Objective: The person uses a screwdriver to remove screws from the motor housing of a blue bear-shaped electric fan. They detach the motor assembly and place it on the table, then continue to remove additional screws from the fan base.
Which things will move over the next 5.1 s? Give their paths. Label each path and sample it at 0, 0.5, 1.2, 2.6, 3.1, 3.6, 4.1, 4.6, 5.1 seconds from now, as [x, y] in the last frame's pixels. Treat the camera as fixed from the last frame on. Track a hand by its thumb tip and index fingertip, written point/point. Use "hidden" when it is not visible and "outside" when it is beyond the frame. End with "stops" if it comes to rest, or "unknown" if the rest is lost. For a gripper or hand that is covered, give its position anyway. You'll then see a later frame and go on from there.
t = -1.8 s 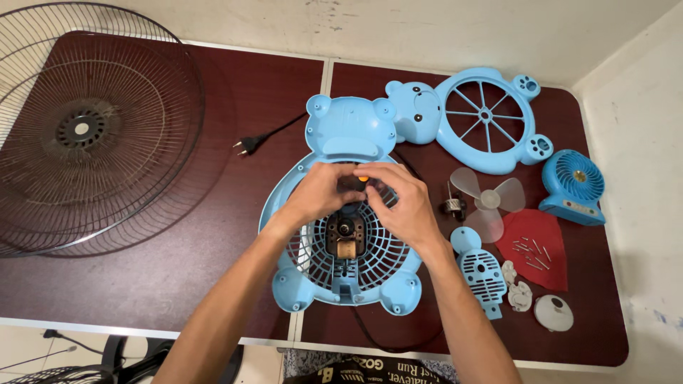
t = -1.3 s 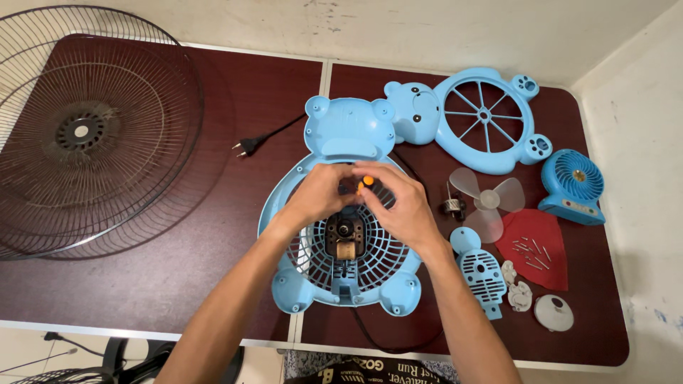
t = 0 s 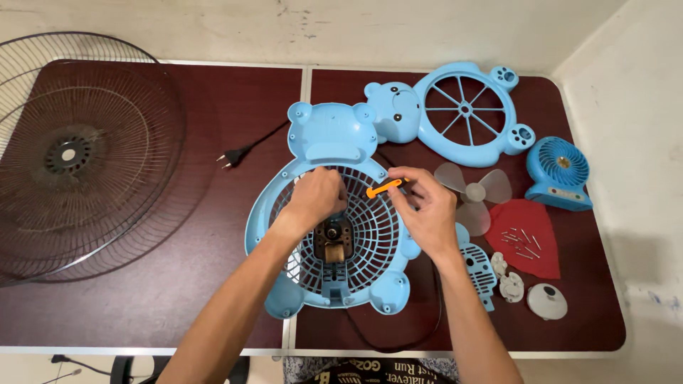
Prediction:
orange and black screwdriver: [384, 188] [387, 195] [473, 198] [588, 230] [565, 221] [450, 202] [349, 192] [333, 188] [330, 186]
left hand: [339, 203]/[341, 199] [341, 193]/[337, 193] [412, 199]/[408, 197] [527, 208]/[521, 206] [513, 212]/[518, 208] [414, 217]/[417, 206] [320, 209]/[327, 199] [319, 198]/[324, 194] [322, 200]/[323, 191]
right hand: [390, 191]/[392, 172] [393, 198]/[396, 179] [491, 197]/[496, 181] [610, 232]/[617, 226] [588, 219]/[595, 210] [466, 197]/[472, 184] [350, 192]/[352, 175] [328, 194]/[330, 173] [324, 195]/[327, 173]

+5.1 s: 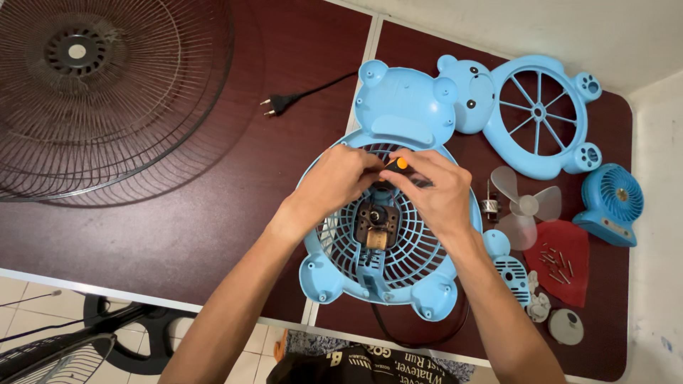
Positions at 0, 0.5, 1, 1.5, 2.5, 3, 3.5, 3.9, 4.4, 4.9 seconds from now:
left hand: [378, 178]/[380, 168] [382, 179]/[391, 154] [385, 183]/[393, 159] [387, 183]/[381, 164] [391, 188]/[401, 160] [391, 190]/[403, 152] [388, 192]/[396, 169] [389, 192]/[399, 163] [386, 190]/[396, 167] [383, 185]/[395, 163]
right hand: [385, 175]/[395, 151] [380, 175]/[398, 151] [387, 171]/[400, 164] [391, 174]/[394, 155] [389, 184]/[396, 167] [390, 189]/[397, 179] [391, 186]/[400, 175] [395, 187]/[394, 168] stops

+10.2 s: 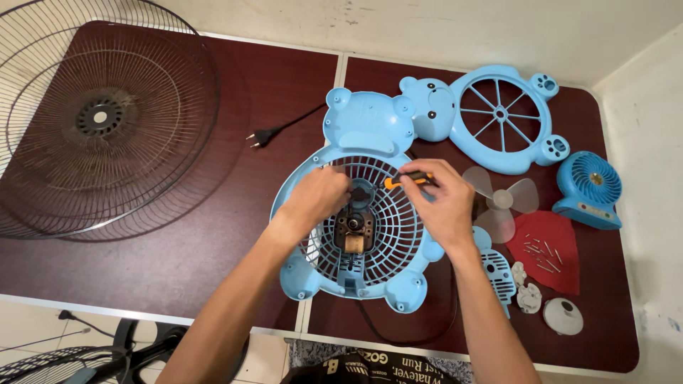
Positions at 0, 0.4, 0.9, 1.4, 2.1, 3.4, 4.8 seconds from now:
orange and black screwdriver: [403, 180] [421, 191] [423, 190] [422, 191] [471, 209] [610, 257] [502, 221]
left hand: [342, 194]/[342, 192] [342, 191]/[336, 187] [342, 191]/[339, 190] [340, 192]/[344, 184] [413, 197]/[412, 192] [540, 216]/[533, 217] [449, 218]/[454, 211]
right hand: [403, 179]/[405, 166] [422, 190]/[425, 177] [424, 190]/[428, 177] [423, 190]/[426, 177] [488, 196]/[492, 181] [633, 252]/[638, 249] [523, 203]/[526, 198]

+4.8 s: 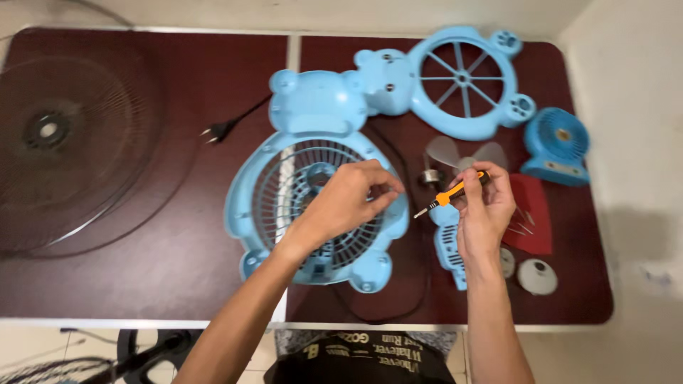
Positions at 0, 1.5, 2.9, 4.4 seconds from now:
orange and black screwdriver: [452, 193] [366, 180] [362, 232] [360, 235]
motor stator with copper coil: [312, 221] [312, 221] [313, 224] [312, 235]
left hand: [394, 198]/[398, 189] [308, 204]/[307, 178] [291, 242]/[303, 199] [292, 250]/[296, 227]
right hand: [470, 172]/[475, 167] [364, 174]/[376, 164] [333, 219]/[329, 198] [330, 238]/[325, 230]

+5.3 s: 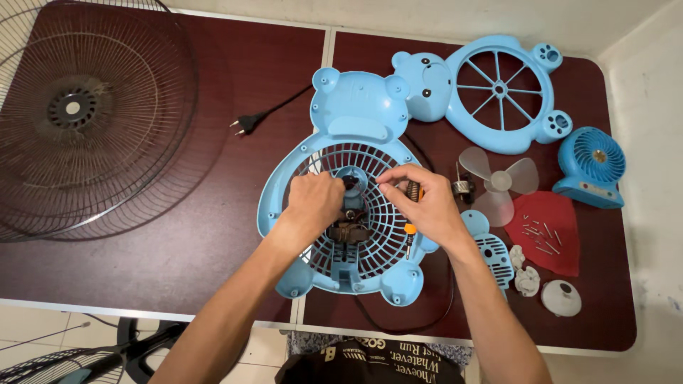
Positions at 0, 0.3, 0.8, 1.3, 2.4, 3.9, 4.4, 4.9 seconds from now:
orange and black screwdriver: [411, 217] [414, 218] [429, 219] [457, 235] [552, 258] [505, 246] [510, 245] [532, 244]
black motor bearing bracket: [351, 214] [350, 211] [349, 183] [408, 190] [526, 204] [473, 200] [478, 206] [464, 186]
left hand: [340, 211]/[331, 196] [338, 210]/[329, 194] [338, 174]/[331, 174] [402, 187]/[399, 170] [476, 230]/[482, 208] [483, 245]/[487, 218] [480, 224]/[473, 210] [463, 205]/[460, 190]
right hand: [383, 189]/[380, 181] [386, 189]/[382, 180] [395, 190]/[388, 178] [419, 207]/[418, 189] [535, 210]/[525, 199] [481, 218]/[478, 204] [486, 211]/[485, 203] [518, 203]/[509, 200]

